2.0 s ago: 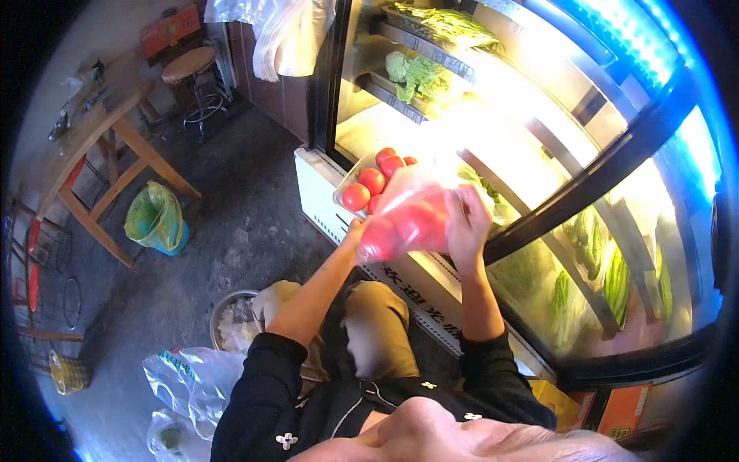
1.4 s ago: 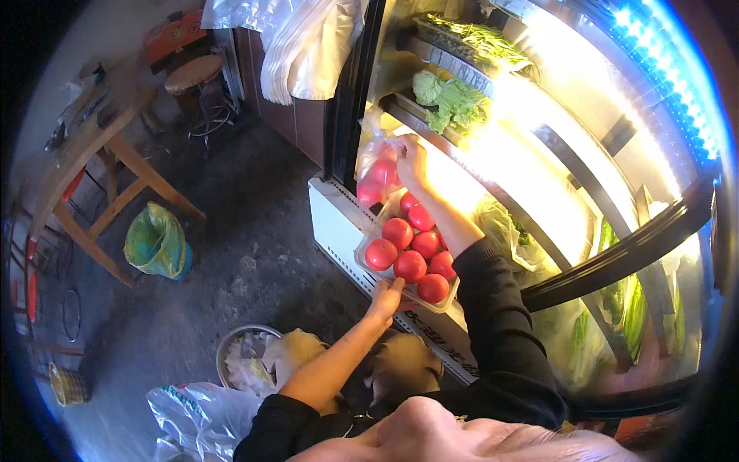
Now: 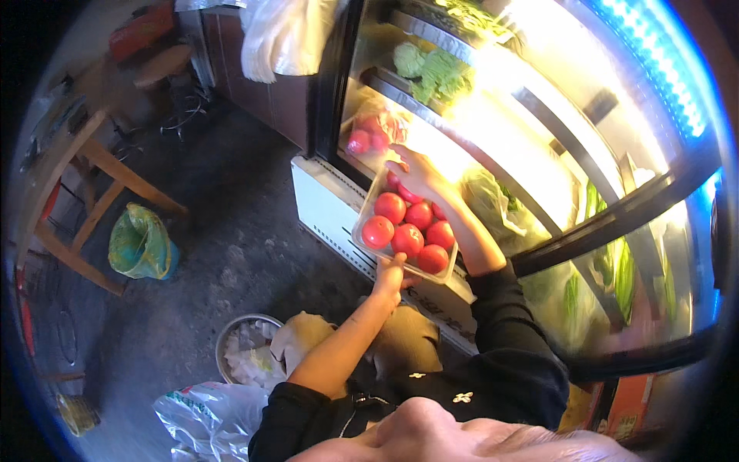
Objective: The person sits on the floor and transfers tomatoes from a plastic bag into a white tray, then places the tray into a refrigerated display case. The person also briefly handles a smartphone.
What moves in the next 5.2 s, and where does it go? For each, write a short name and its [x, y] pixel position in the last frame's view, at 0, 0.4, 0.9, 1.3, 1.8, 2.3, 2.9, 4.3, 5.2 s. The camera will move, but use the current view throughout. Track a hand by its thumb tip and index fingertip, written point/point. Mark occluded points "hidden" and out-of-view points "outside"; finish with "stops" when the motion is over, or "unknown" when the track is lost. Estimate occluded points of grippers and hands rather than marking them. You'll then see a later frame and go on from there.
white tray of tomatoes: [409, 225] [413, 217] [412, 226] [469, 211] [501, 170] [540, 185] [580, 198] [549, 187] [551, 184]
left hand: [401, 253]/[406, 249] [401, 252]/[405, 251] [379, 268]/[389, 261] [414, 255]/[423, 242] [480, 183]/[484, 183] [519, 188]/[522, 202] [572, 192]/[581, 201] [509, 176]/[506, 184] [503, 160]/[502, 165]
right hand: [388, 164]/[393, 143] [450, 257]/[454, 243] [433, 278]/[443, 256] [489, 277]/[500, 246] [463, 293]/[493, 264] [435, 300]/[451, 285] [433, 303]/[445, 290] [429, 306]/[434, 292] [412, 306]/[417, 294]

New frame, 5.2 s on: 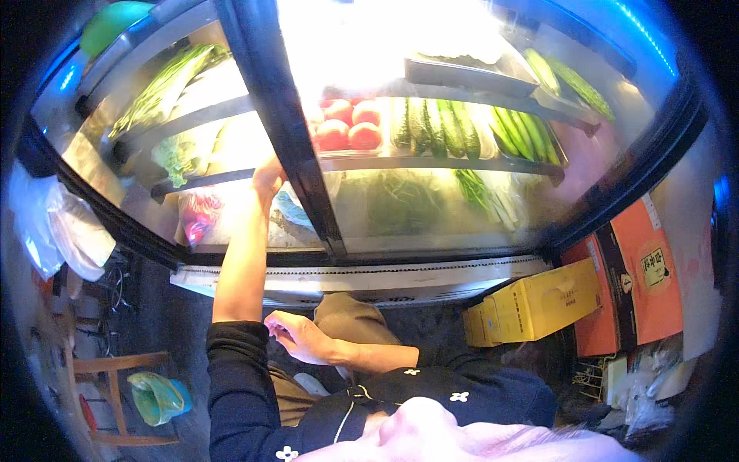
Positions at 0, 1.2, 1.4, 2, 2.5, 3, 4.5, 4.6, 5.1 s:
left hand: [284, 147]/[293, 147] outside outside outside outside outside outside outside outside
right hand: [278, 334]/[268, 325] [298, 458]/[301, 460] [283, 457]/[287, 460] outside outside outside outside outside outside

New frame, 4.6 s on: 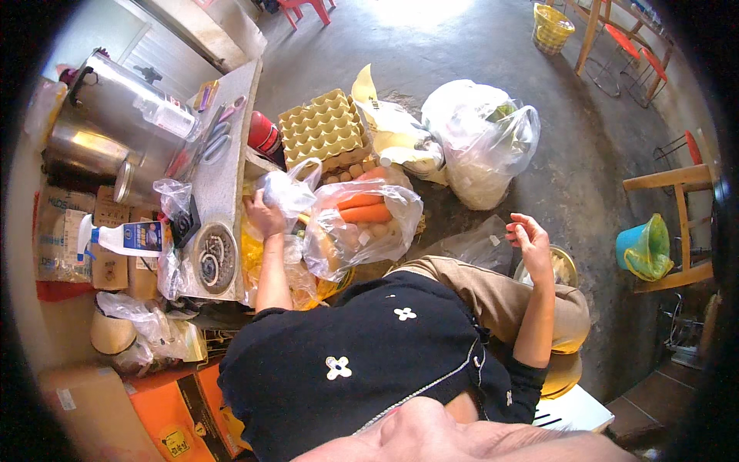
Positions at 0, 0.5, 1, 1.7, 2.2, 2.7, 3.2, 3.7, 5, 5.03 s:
clear plastic bag with green print: [288, 191] [297, 101] [319, 134] stops
large plastic bag of vegetables: [480, 140] [480, 140] [480, 140] [480, 140] [480, 140] [486, 140] [478, 140] [475, 137] [524, 158] [524, 158]
clear plastic bag with white label: [473, 246] [473, 246] [473, 246] [481, 252] [479, 230] stops
left hand: [267, 201]/[262, 189] [289, 114]/[271, 108] [321, 139]/[299, 104] [464, 264]/[471, 249] [468, 210]/[474, 198] [493, 189]/[497, 194] [466, 136]/[452, 99] [447, 162]/[444, 144] [499, 218]/[536, 216] [502, 226]/[540, 223]
right hand: [517, 226]/[511, 216] [523, 223]/[519, 214] [527, 235]/[524, 227] [570, 253]/[576, 245] [584, 266]/[588, 261] [581, 266]/[584, 261] [578, 259]/[579, 254] [574, 249]/[575, 244] [618, 346]/[631, 324] [615, 355]/[630, 334]

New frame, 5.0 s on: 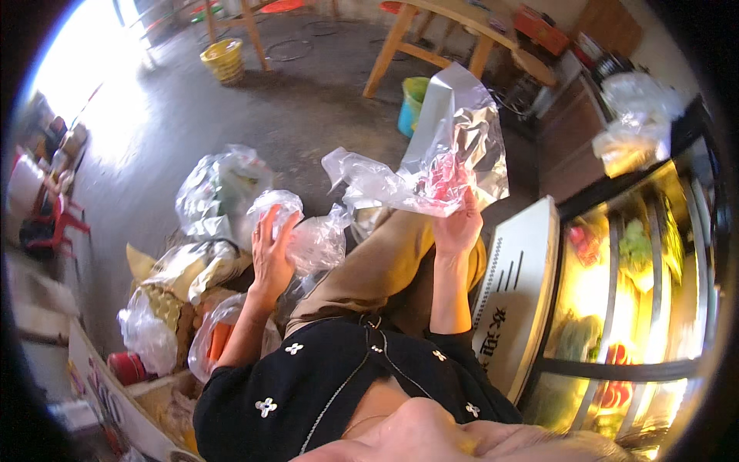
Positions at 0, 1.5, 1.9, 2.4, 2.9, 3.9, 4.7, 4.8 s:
clear plastic bag with red print: [445, 156] [504, 187] [482, 187] [444, 217] [502, 224] stops
clear plastic bag with red print: [300, 231] [394, 282] [394, 282] [394, 282] [396, 286] [459, 228] [417, 231] [419, 228]
left hand: [287, 248]/[300, 215] [455, 134]/[451, 133] [423, 151]/[420, 163] [398, 190]/[396, 179] [390, 283]/[401, 226] [417, 219]/[425, 209] [355, 176]/[357, 185] [354, 176]/[355, 184]
right hand: [469, 190]/[458, 167] [551, 199]/[545, 162] [535, 230]/[561, 222] [481, 264]/[477, 243] [406, 341]/[437, 292] [540, 204]/[530, 212] [447, 283]/[443, 278] [468, 283]/[464, 278]

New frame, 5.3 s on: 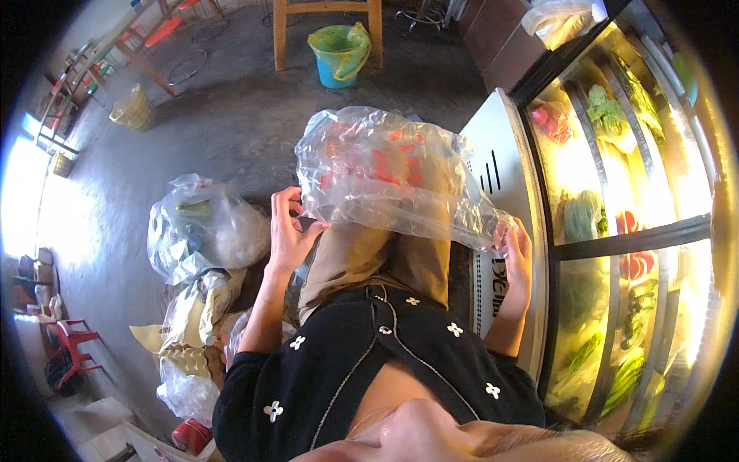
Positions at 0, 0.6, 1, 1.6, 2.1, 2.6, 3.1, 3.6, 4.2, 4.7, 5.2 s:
clear plastic bag with red print: [451, 131] [451, 131] [451, 131] [451, 131] [451, 131] [451, 131] [451, 131] [433, 130] [440, 96] [460, 53] [468, 71]
clear plastic bag with red print: [387, 173] [403, 169] [388, 214] [386, 209] [398, 195] [384, 197] [394, 198] [395, 184] [425, 167] stops
left hand: [316, 209]/[302, 191] [276, 202]/[274, 199] [281, 279]/[288, 244] [317, 118]/[316, 124] [306, 113]/[305, 118] [291, 148]/[298, 149] [321, 194]/[321, 188] [306, 189]/[309, 188] [311, 82]/[308, 79] outside outside
right hand: [507, 226]/[501, 218] [543, 234]/[545, 233] [498, 256]/[499, 241] [502, 168]/[500, 170] [531, 158]/[524, 160] [471, 193]/[476, 176] [481, 168]/[478, 164] [443, 180]/[446, 186] [439, 141]/[444, 140] [471, 127]/[476, 131] [471, 130]/[474, 133]

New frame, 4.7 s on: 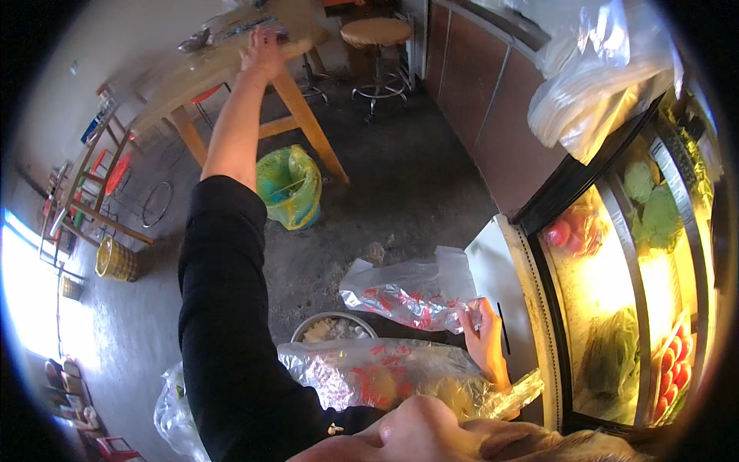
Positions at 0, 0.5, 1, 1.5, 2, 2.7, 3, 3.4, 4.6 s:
clear plastic bag with red print: [410, 292] [429, 304] [439, 315] outside outside outside outside outside outside
smartphone: [273, 31] [282, 38] [284, 38] [122, 436] hidden hidden hidden hidden outside
left hand: [286, 53]/[273, 27] [286, 52]/[266, 46] [301, 57]/[263, 45] [285, 236]/[212, 174] [249, 400]/[154, 383] [355, 446]/[295, 442] [391, 459]/[328, 459] outside [283, 282]/[212, 237]
right hand: [461, 312]/[469, 313] [463, 312]/[467, 313] [474, 323]/[478, 323] [584, 402]/[593, 389] outside outside outside/[443, 449] [395, 455]/[468, 440] [400, 455]/[419, 441]

